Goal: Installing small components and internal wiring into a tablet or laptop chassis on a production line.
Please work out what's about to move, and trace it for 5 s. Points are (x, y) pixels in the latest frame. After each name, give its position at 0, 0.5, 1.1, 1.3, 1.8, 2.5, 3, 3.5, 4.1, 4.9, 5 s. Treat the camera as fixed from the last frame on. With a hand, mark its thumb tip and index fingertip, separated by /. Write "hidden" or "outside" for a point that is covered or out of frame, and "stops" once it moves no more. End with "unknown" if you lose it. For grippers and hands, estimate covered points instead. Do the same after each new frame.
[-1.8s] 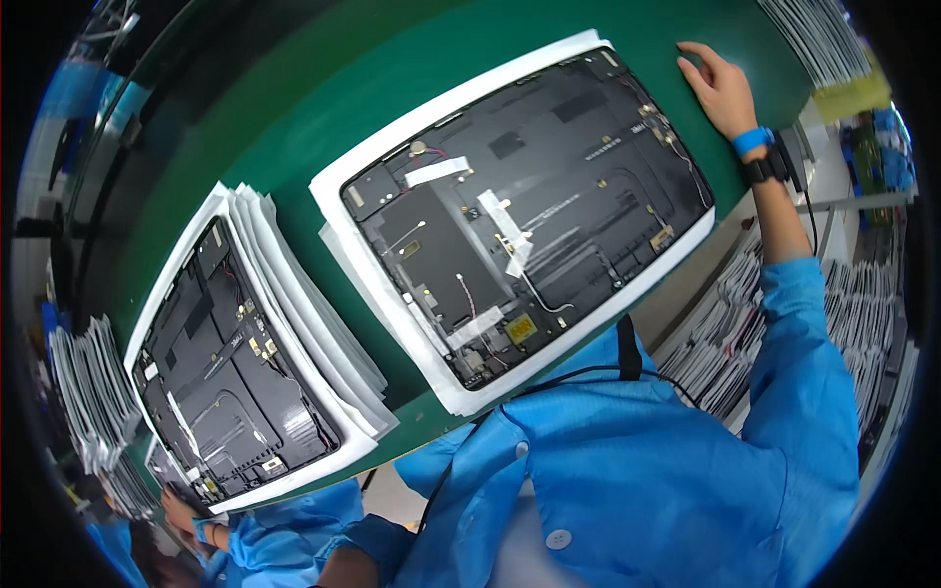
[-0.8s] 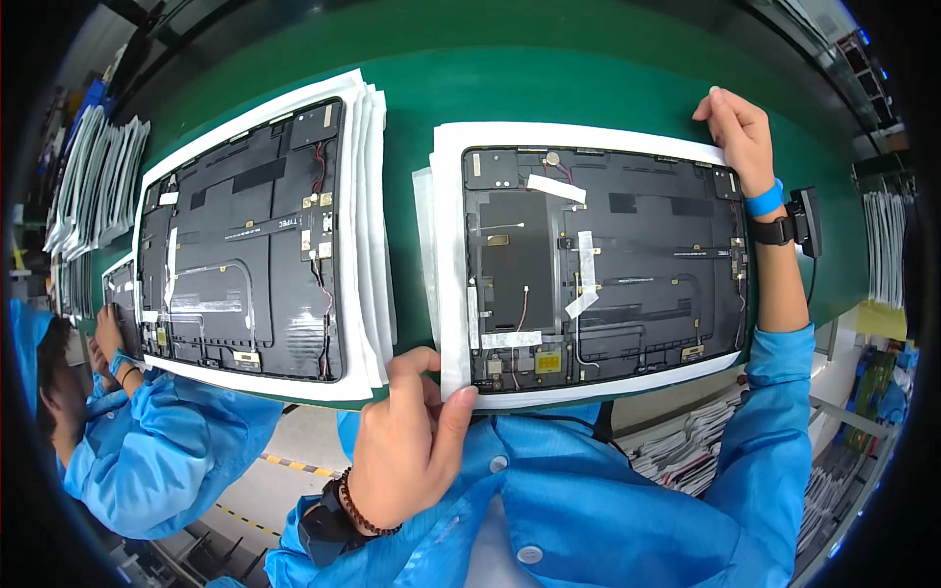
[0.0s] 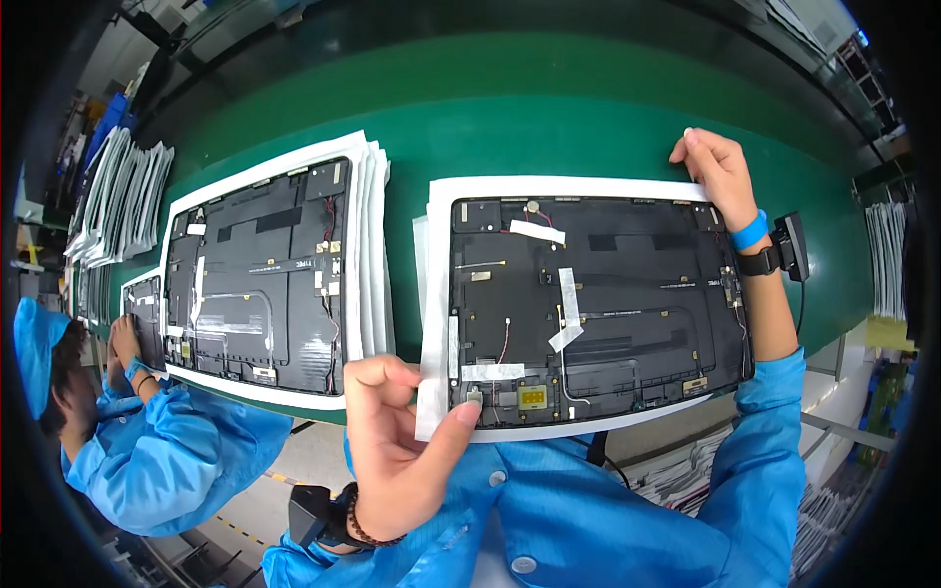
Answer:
black tablet chassis on white foam sheet: (595, 309) (604, 307) (605, 305) (602, 294) (651, 288) (605, 360) (362, 288) (264, 248) (286, 264) (267, 277) (267, 277)
left hand: (463, 411)/(405, 381) (478, 412)/(412, 376) (503, 426)/(465, 406) (489, 424)/(424, 370) (448, 464)/(364, 390) (191, 445)/(336, 332) (153, 315)/(161, 248) (139, 229)/(152, 194) (180, 246)/(179, 219) (431, 487)/(443, 471) (442, 480)/(454, 464)
right hand: (683, 131)/(675, 163) (680, 133)/(672, 164) (687, 134)/(678, 162) (752, 141)/(731, 171) (830, 326)/(780, 290) (880, 354)/(848, 223) (662, 253)/(596, 164) (364, 216)/(349, 230) (358, 262)/(370, 193) (496, 362)/(487, 346) (495, 364)/(488, 349)

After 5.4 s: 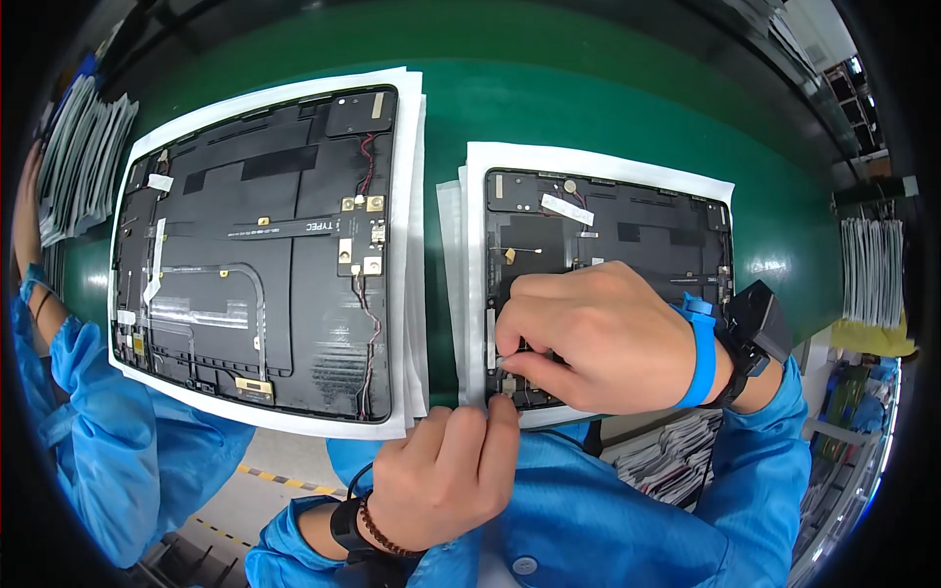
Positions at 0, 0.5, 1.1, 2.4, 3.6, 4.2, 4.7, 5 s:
left hand: (481, 425)/(491, 400) (501, 406)/(487, 385) (478, 381)/(484, 358) (485, 381)/(485, 367) (521, 402)/(479, 367) (522, 419)/(471, 393) stops
right hand: (523, 356)/(521, 344) (532, 361)/(536, 343) (524, 366)/(521, 352) (519, 352)/(525, 345) (558, 403)/(532, 373) (577, 387)/(522, 353) (572, 389)/(526, 360) (561, 392)/(518, 359)

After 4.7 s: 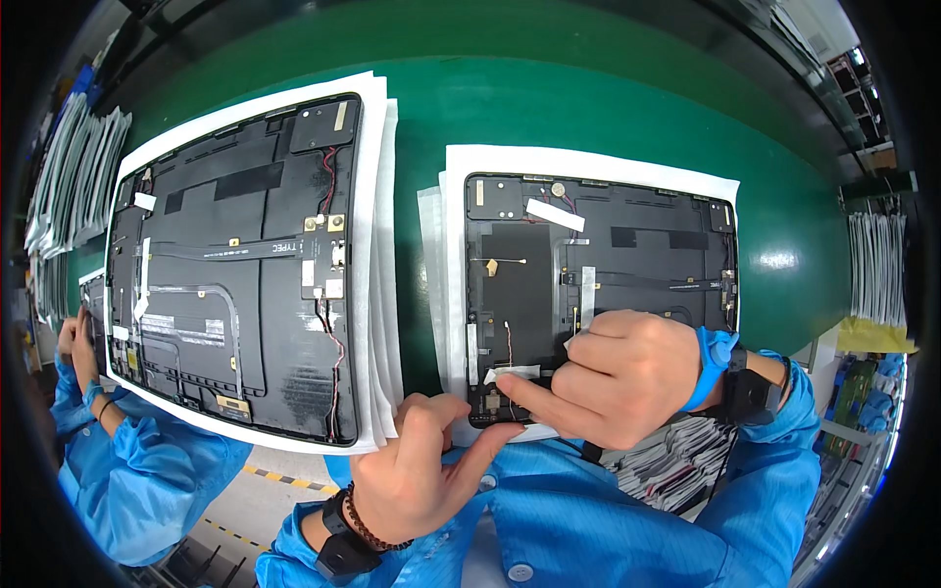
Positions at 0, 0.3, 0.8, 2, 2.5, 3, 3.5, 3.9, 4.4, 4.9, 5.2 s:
strip of white tape: (513, 373) (514, 372) (513, 372) (512, 373) (512, 376) (514, 376) (512, 374) (508, 374) (490, 373) hidden hidden
left hand: (512, 432)/(457, 407) (516, 431)/(459, 405) (515, 435)/(453, 406) (494, 428)/(486, 435) (495, 429)/(485, 435) (493, 431)/(485, 442) (480, 417)/(485, 396) (471, 421)/(490, 382) (483, 417)/(489, 386) (476, 429)/(489, 396) unknown
right hand: (564, 402)/(514, 374) (552, 405)/(507, 372) (557, 399)/(502, 372) (539, 417)/(510, 374) (543, 420)/(513, 374) (546, 418)/(522, 372) (541, 414)/(520, 369) (546, 380)/(536, 357) (512, 364)/(514, 355) stops

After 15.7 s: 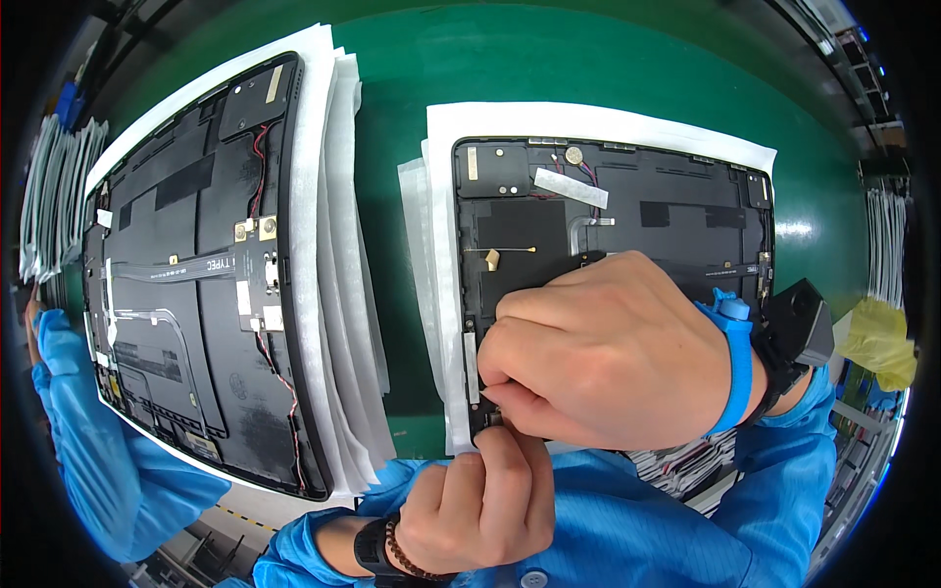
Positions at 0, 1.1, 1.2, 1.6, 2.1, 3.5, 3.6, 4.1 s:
left hand: (494, 452)/(504, 431) (499, 439)/(493, 421) (510, 440)/(491, 416) (492, 450)/(484, 403) (487, 457)/(464, 407) (514, 450)/(494, 441) (508, 447)/(495, 431) (496, 423)/(482, 389)

